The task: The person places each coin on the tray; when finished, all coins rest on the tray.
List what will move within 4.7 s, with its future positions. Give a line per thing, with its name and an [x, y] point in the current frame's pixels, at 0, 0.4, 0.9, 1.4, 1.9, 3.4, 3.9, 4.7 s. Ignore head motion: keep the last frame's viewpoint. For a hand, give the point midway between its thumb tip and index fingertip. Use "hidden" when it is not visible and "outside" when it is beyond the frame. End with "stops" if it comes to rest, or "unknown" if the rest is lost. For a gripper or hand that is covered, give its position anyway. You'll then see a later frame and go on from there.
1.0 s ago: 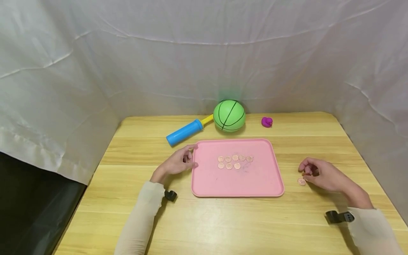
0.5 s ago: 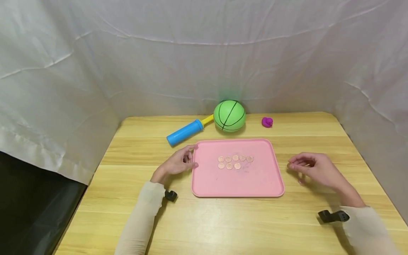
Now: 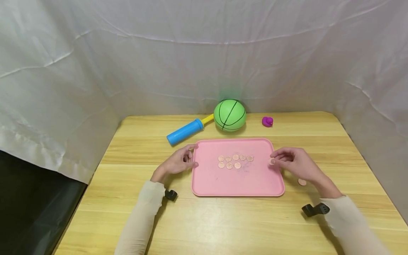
small copper coin: [272, 161] [259, 163] [247, 163] [244, 166] stops
right hand: [273, 160] [261, 162] [250, 161] [248, 162] [269, 160] [299, 181] stops

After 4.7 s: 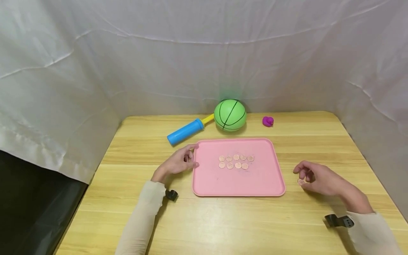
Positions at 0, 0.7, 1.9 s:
small copper coin: [301, 182] [296, 168] [253, 165]
right hand: [297, 180] [293, 170] [255, 163]

